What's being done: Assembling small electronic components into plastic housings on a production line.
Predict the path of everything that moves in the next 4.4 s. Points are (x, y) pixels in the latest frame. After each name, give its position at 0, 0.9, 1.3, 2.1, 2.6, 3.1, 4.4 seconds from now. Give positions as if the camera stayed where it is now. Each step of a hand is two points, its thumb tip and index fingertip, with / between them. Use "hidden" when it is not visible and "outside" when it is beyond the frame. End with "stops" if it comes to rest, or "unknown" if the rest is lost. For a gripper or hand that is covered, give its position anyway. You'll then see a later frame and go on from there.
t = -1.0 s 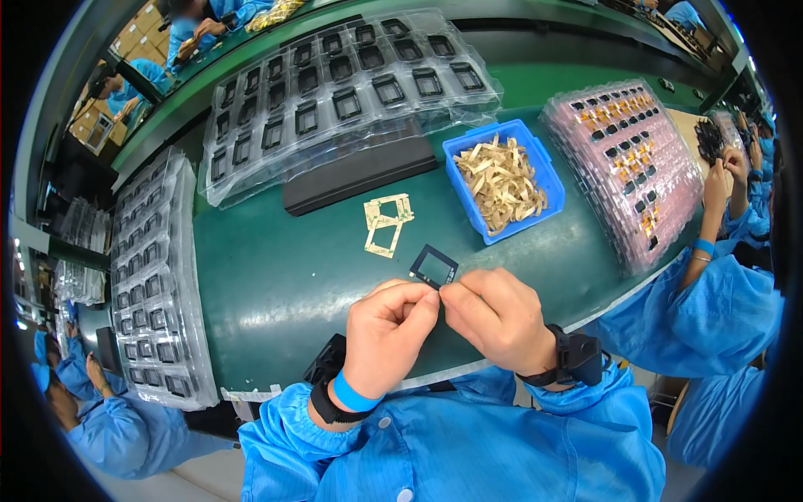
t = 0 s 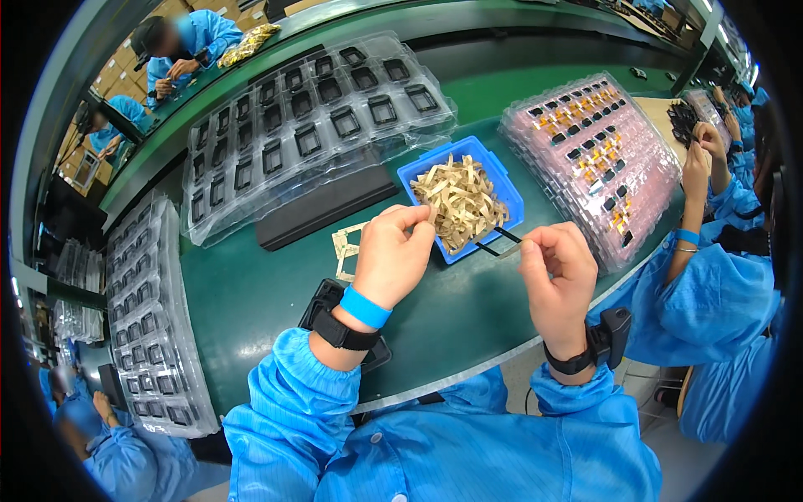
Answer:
thin black frame-shaped flex circuit: (499, 243) (399, 317) (385, 329) (374, 356) stops
left hand: (426, 223)/(429, 215) (377, 318)/(378, 318) (354, 362)/(333, 333) (371, 387)/(357, 374) (372, 387)/(360, 373) (373, 386)/(362, 372) (376, 383)/(346, 352)
right hand: (525, 248)/(526, 244) (426, 307)/(433, 294) (403, 324)/(406, 325) (388, 352)/(394, 351) (391, 352)/(396, 351) (390, 351)/(398, 351) (394, 343)/(394, 337)

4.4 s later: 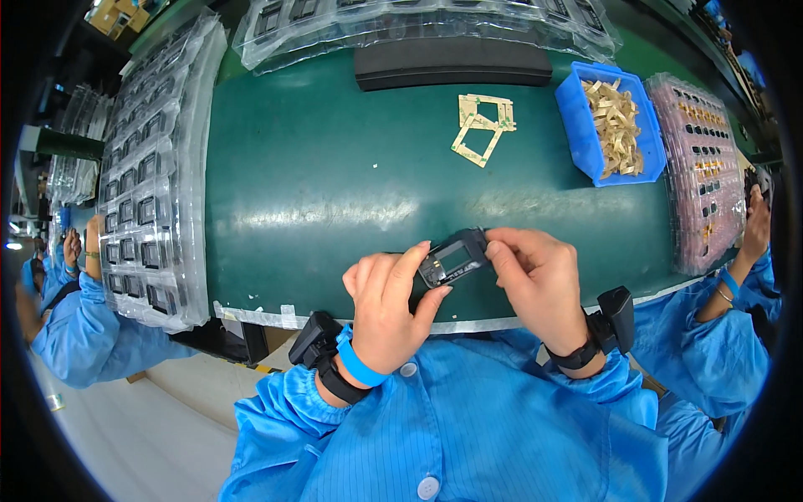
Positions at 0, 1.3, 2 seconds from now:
thin black frame-shaped flex circuit: (453, 260) (468, 268) (460, 263)
left hand: (443, 297)/(428, 248) (460, 245)/(463, 232) (438, 296)/(457, 282)

